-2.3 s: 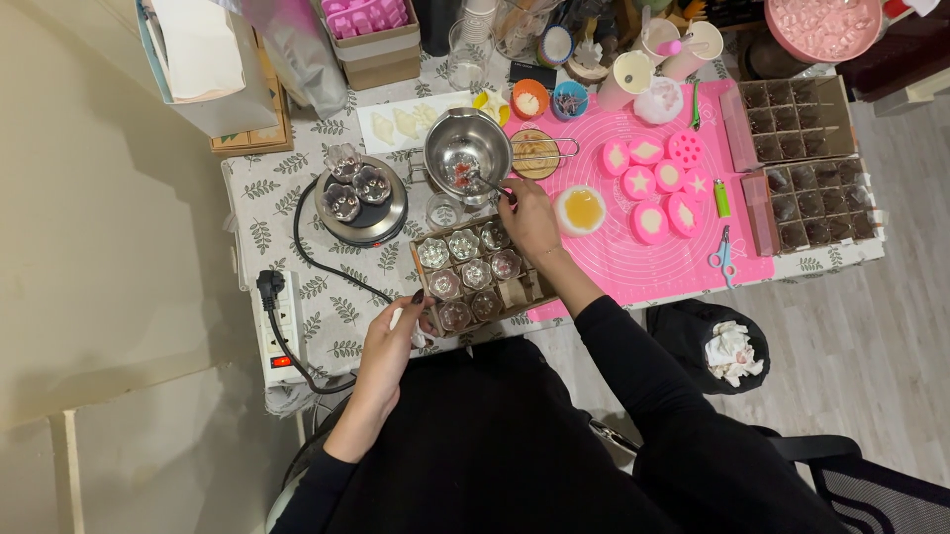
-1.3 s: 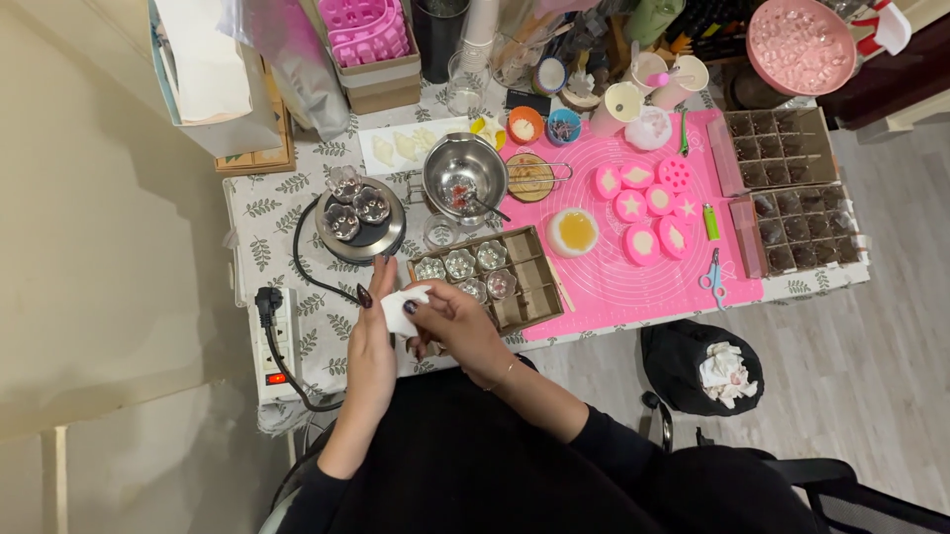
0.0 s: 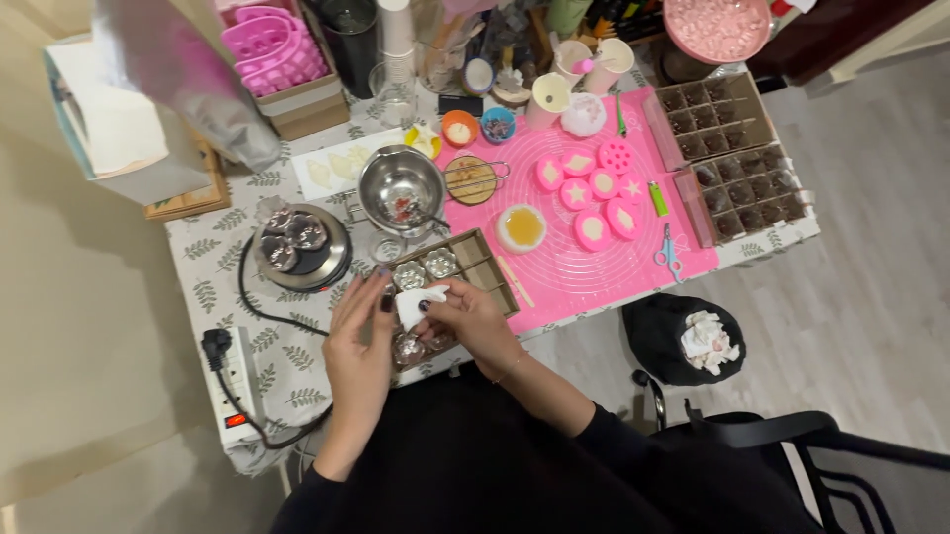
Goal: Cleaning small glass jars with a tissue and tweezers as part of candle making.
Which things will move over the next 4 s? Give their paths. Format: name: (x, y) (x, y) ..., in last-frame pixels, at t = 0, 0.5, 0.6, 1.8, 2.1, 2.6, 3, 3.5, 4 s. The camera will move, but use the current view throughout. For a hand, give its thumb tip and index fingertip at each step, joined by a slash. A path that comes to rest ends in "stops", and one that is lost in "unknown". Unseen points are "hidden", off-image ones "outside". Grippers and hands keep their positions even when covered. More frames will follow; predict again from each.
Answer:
crumpled white tissue: (417, 306) (487, 288) (487, 300) (340, 364) hidden hidden hidden hidden hidden
left hand: (381, 304)/(389, 280) (498, 301)/(471, 255) (501, 299)/(477, 262) (345, 327)/(362, 349) (356, 297)/(351, 283) (442, 276)/(450, 287) (444, 286)/(460, 303) (459, 277)/(472, 283) (446, 277)/(457, 281)
right hand: (430, 305)/(422, 295) (496, 289)/(485, 283) (500, 292)/(493, 288) (528, 225)/(518, 224) (526, 242)/(521, 248) (457, 255)/(437, 220) (483, 218)/(480, 211) (475, 230)/(462, 216) (458, 221)/(444, 209)

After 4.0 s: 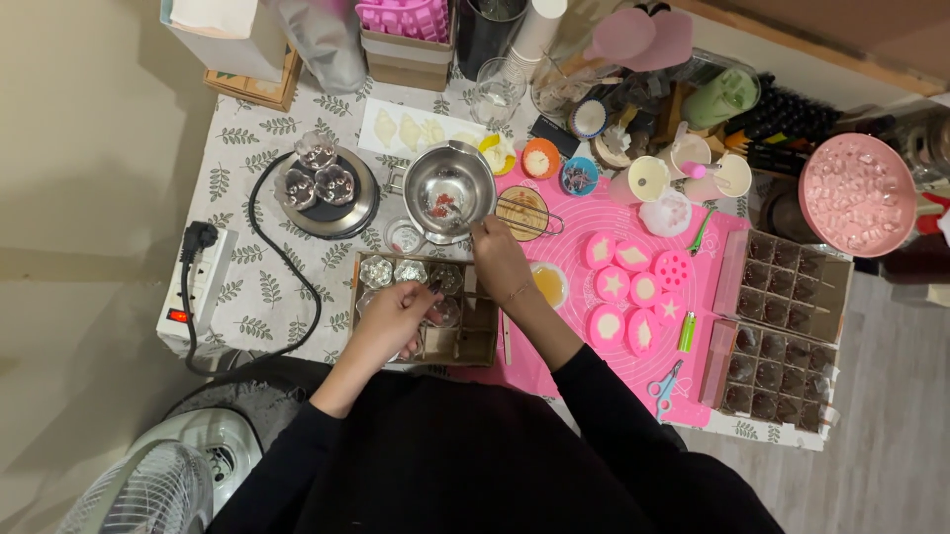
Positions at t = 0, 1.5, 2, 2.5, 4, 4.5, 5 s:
thin metal spoon: (462, 221) (457, 215) (465, 203) (467, 200) (467, 198) (459, 212) (465, 212)
right hand: (479, 243)/(471, 224) (471, 230)/(476, 227) (478, 219)/(483, 216) (485, 216)/(481, 207) (484, 222)/(484, 214) stops

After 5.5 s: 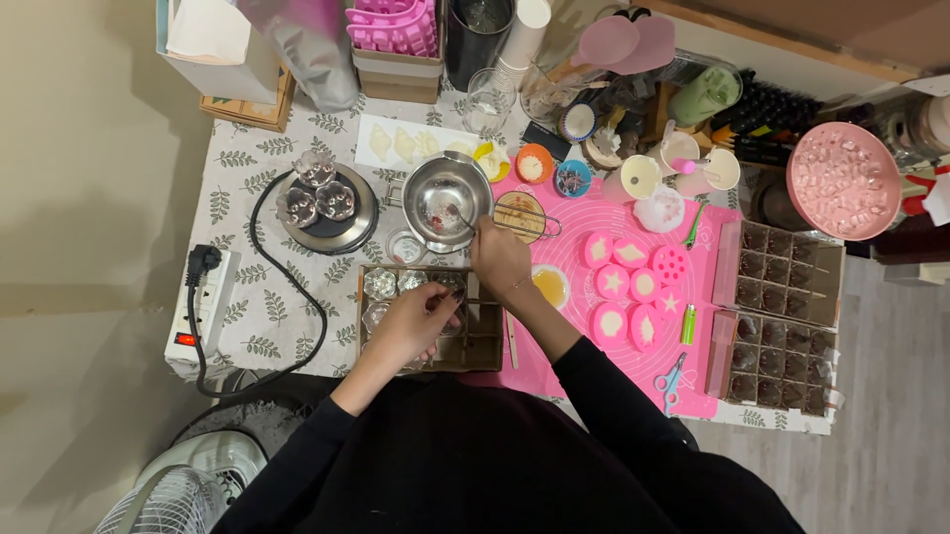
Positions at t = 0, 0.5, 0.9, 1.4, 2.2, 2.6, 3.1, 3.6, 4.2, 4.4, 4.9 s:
crumpled white tissue: hidden hidden hidden hidden hidden hidden hidden hidden (392, 329) (376, 332) (368, 343)
thin metal spoon: (463, 218) (456, 227) (449, 231) (450, 234) (445, 235) (443, 233) (444, 230) stops
left hand: (453, 303)/(451, 298) (451, 301)/(449, 297) (449, 309)/(447, 306) (439, 326)/(436, 320) (426, 331)/(425, 322) (427, 331)/(426, 323) (426, 330)/(426, 323) (423, 327)/(421, 322) (381, 296)/(386, 263) (370, 303)/(374, 268) (356, 312)/(357, 274)
right hand: (475, 235)/(480, 231) (473, 243)/(475, 242) (460, 255)/(465, 247) (462, 256)/(466, 248) (443, 263)/(451, 246) (444, 263)/(451, 246) (446, 260)/(451, 247) (452, 264)/(453, 245) (397, 354)/(393, 330) (382, 357)/(376, 338) (381, 364)/(372, 348)

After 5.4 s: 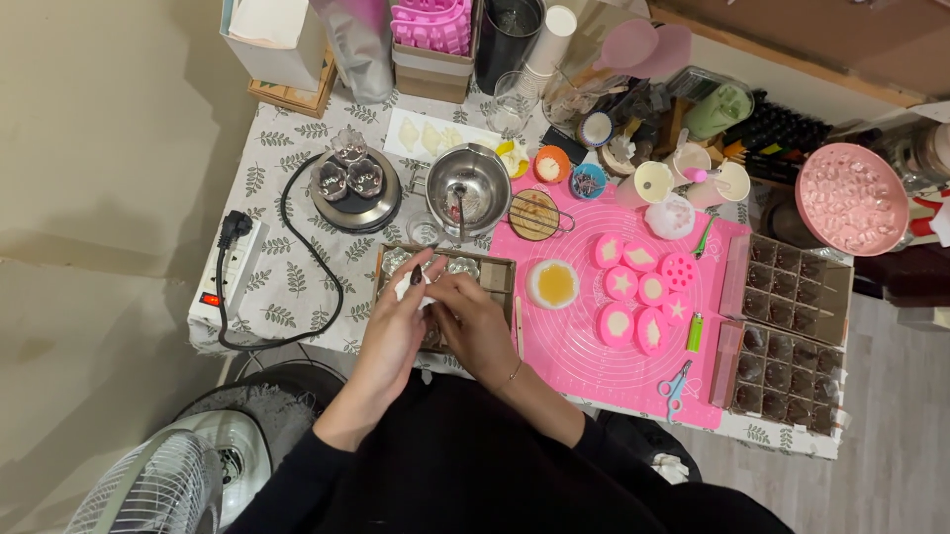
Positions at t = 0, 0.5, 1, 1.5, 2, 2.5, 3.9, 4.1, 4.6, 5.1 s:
crumpled white tissue: (411, 289) (381, 296) (214, 237) (206, 233) (211, 229) (208, 230) (282, 255) (294, 252) (305, 260) (350, 229)
small flower-shaped glass jar: (330, 179) (330, 179) (330, 179) (331, 177) (331, 176) (336, 188) (499, 179) (501, 182) (485, 192) (448, 186)
left hand: (417, 279)/(429, 250) (389, 284)/(407, 264) (231, 217)/(243, 222) (224, 210)/(234, 214) (225, 202)/(239, 206) (221, 203)/(232, 204) (284, 223)/(300, 225) (277, 217)/(308, 224) (287, 237)/(321, 232) (346, 225)/(357, 206)
right hand: (436, 308)/(426, 286) (402, 312)/(397, 289) (329, 213)/(333, 204) (323, 192)/(331, 189) (324, 191)/(334, 189) (326, 186)/(333, 184) (523, 191)/(515, 194) (526, 192)/(518, 195) (502, 190)/(502, 186) (447, 212)/(447, 197)

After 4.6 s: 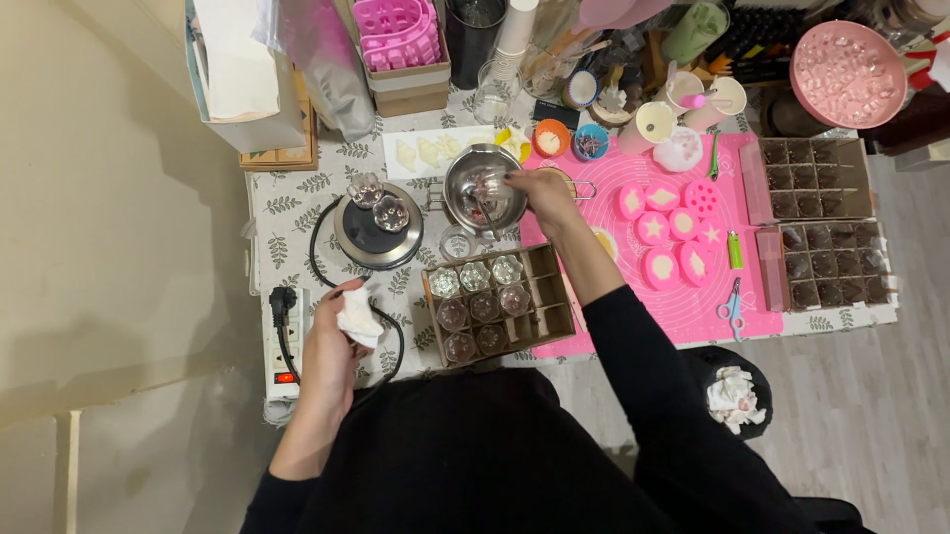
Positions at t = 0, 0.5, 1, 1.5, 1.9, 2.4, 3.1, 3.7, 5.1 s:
crumpled white tissue: (359, 316) (396, 272) (438, 222) (450, 240) (525, 285) (612, 326) (634, 292) (631, 295) (626, 283)
small flower-shaped glass jar: (493, 185) (478, 199) (433, 251) (550, 293) (626, 295) (639, 295) (634, 293) (632, 297) (625, 285)
left hand: (336, 301)/(362, 283) (392, 271)/(393, 248) (420, 224)/(437, 221) (434, 248)/(443, 218) (500, 254)/(525, 264) (599, 330)/(606, 308) (619, 346)/(597, 308) (622, 342)/(601, 307) (221, 112)/(186, 106)
right hand: (510, 178)/(508, 174) (483, 224)/(480, 211) (456, 288)/(441, 268) (556, 313)/(553, 297) (622, 307)/(626, 298) (637, 326)/(622, 311) (636, 306)/(639, 300) (638, 300)/(638, 299) (631, 285)/(629, 284)

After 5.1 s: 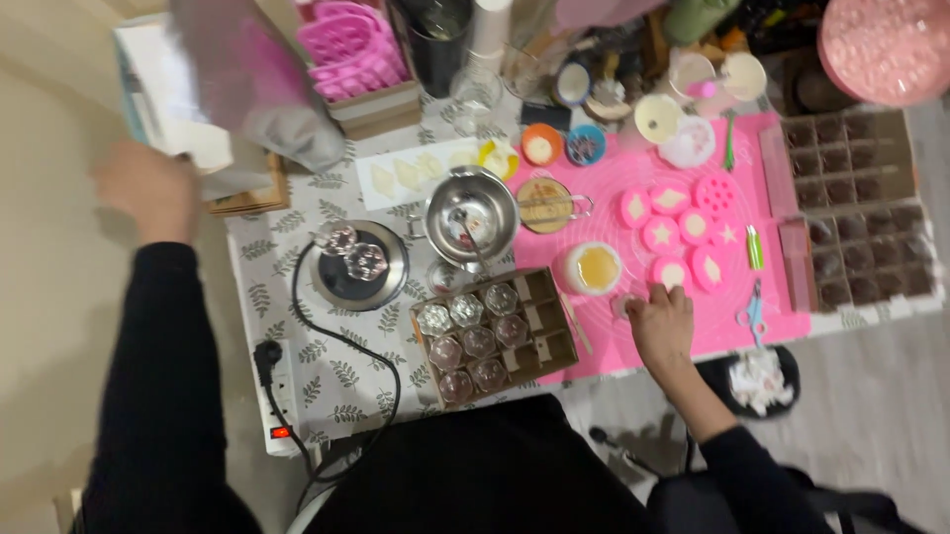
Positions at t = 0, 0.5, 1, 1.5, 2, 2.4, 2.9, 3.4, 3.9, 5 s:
crumpled white tissue: (628, 307) (627, 300) (619, 303) (630, 316) (638, 313) (666, 333) (727, 378) (681, 459) (661, 458) (651, 436)
small flower-shaped glass jar: (626, 309) (627, 302) (618, 304) (630, 316) (637, 313) (650, 319) (726, 377) (645, 434) (634, 436) (637, 417)
white paper towel sheet: hidden hidden hidden (564, 395) (593, 373) (616, 333) (672, 376) (642, 398) (634, 428) (611, 400)
right hand: (633, 309)/(632, 307) (636, 312)/(633, 300) (625, 321)/(618, 309) (638, 334)/(633, 323) (647, 332)/(638, 323) (663, 320)/(658, 314) (738, 412)/(737, 405) (717, 463)/(701, 460) (685, 462)/(675, 450) (650, 469)/(646, 415)

